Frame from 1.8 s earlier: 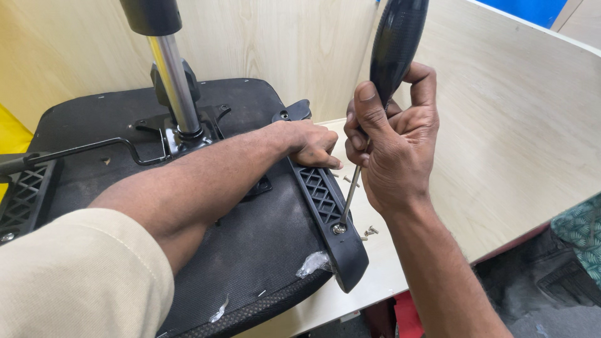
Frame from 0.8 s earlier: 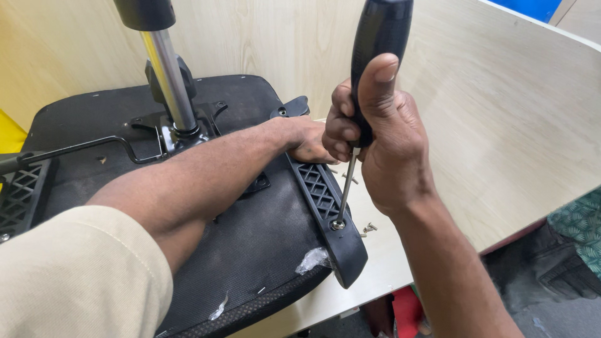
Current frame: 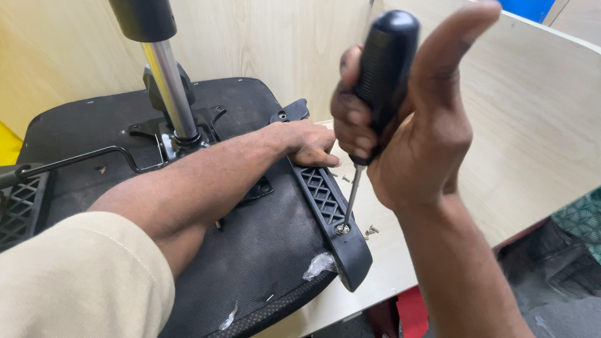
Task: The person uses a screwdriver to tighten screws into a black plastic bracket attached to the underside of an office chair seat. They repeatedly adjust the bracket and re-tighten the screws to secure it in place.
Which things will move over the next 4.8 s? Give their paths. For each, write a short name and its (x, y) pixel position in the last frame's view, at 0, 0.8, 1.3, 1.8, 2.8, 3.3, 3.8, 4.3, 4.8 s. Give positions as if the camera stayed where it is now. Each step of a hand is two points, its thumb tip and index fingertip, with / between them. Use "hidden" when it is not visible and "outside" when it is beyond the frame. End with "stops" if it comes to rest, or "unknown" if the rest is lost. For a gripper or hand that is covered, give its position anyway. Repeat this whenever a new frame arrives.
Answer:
black-handled screwdriver: (371, 130) (377, 126) (372, 133) (348, 138) (377, 125) (418, 120) (394, 125) (364, 123) (369, 119)
silver screw: (343, 229) (337, 225) (335, 223) (333, 224) (337, 223) (338, 226) (338, 224) (331, 218) (333, 220)
left hand: (339, 164)/(315, 161) (336, 163)/(309, 163) (337, 163)/(311, 162) (349, 165)/(351, 159) (336, 162)/(310, 162) stops
right hand: (471, 47)/(351, 99) (473, 15)/(380, 58) (464, 34)/(376, 77) (425, 16)/(341, 101) (414, 39)/(384, 58) (505, 27)/(459, 51) (459, 28)/(419, 58) (410, 30)/(375, 48) (420, 24)/(380, 66)

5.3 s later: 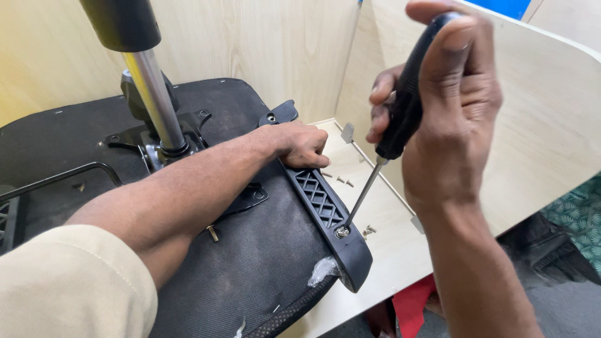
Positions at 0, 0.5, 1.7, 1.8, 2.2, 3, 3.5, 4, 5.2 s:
black-handled screwdriver: (397, 130) (406, 139) (372, 136) (378, 141) (374, 139) (357, 128) (374, 133) (381, 132) (367, 132)
silver screw: (342, 232) (341, 234) (331, 230) (330, 227) (326, 227) (326, 225) (329, 225) (327, 225) (324, 219)
right hand: (465, 71)/(402, 55) (485, 75)/(412, 83) (433, 60)/(369, 111) (459, 61)/(376, 121) (450, 27)/(392, 75) (425, 60)/(369, 110) (464, 55)/(402, 114) outside/(406, 78) (444, 54)/(384, 88)

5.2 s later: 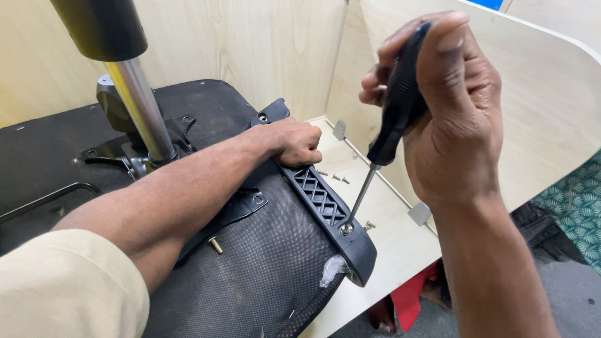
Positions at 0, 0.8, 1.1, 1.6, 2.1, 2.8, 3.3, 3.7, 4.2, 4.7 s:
black-handled screwdriver: (388, 136) (372, 137) (377, 137) (379, 136) (377, 132) (371, 132) (378, 126) (414, 126) (383, 134) (376, 137)
left hand: (314, 157)/(295, 158) (315, 158)/(295, 160) (315, 158)/(296, 160) (319, 153)/(301, 156) (324, 152)/(302, 155) stops
right hand: (477, 55)/(400, 89) (363, 103)/(389, 60) (390, 99)/(428, 20) (364, 99)/(411, 32) (370, 88)/(408, 19) (407, 78)/(412, 17) (362, 83)/(414, 24) (457, 66)/(461, 15) (425, 85)/(417, 23) (425, 87)/(403, 25)

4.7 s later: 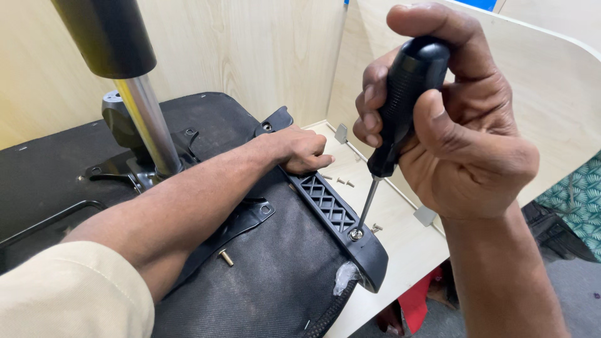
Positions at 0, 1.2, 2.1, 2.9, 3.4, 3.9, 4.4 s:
black-handled screwdriver: (389, 146) (392, 141) (436, 152) (427, 151) (427, 142) (435, 147) (429, 142)
right hand: (437, 96)/(411, 36) (428, 69)/(391, 62) (563, 7)/(454, 108) (506, 23)/(412, 119) (483, 35)/(399, 87) (490, 33)/(414, 91) (506, 3)/(403, 74)

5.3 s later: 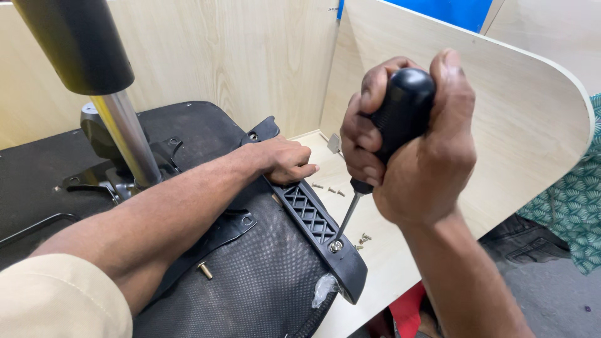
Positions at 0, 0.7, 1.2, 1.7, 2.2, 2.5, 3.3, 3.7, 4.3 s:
black-handled screwdriver: (371, 167) (429, 139) (394, 208) (378, 203) (358, 237) hidden hidden hidden hidden
left hand: (316, 169)/(290, 172) (316, 171)/(289, 173) (315, 170)/(291, 174) (314, 169)/(292, 172) (314, 169)/(288, 177) (314, 170)/(292, 176) (313, 170)/(292, 175) (305, 161)/(300, 163) (277, 206)/(247, 191)
right hand: (467, 56)/(383, 133) (480, 102)/(487, 104) (422, 212)/(414, 218) (392, 222)/(388, 225) (337, 176)/(329, 197) (304, 196)/(300, 224) (296, 199)/(306, 231) (298, 200)/(306, 227) (299, 209)/(292, 223)

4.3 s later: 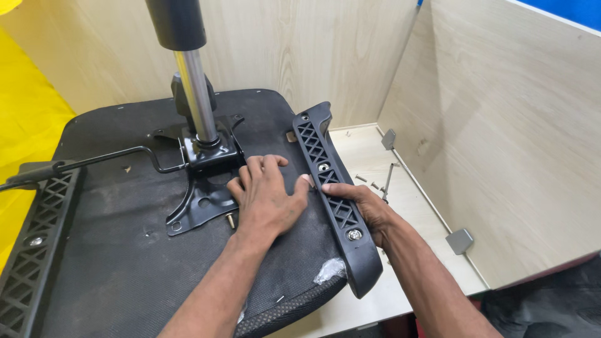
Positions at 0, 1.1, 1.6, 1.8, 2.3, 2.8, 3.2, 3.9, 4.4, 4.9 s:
black plastic lattice bracket: (332, 188) (329, 185) (332, 184) (333, 186) (332, 183) (333, 184) (332, 186) (326, 175) (326, 176) (336, 190)
left hand: (306, 181)/(282, 162) (319, 185)/(298, 183) (357, 239)/(352, 217) (363, 258)/(360, 237) (361, 252)/(363, 245) (370, 273)/(368, 239) (362, 256)/(360, 240) (353, 234)/(351, 231) (361, 224)/(356, 215) (347, 176)/(337, 171)
right hand: (327, 188)/(320, 202) (316, 151)/(312, 161) (321, 152)/(320, 166) (318, 153)/(317, 163) (318, 150)/(316, 161) (315, 150)/(314, 161) (316, 153)/(314, 165) (313, 148)/(319, 172) (314, 149)/(315, 167) (320, 150)/(312, 160)

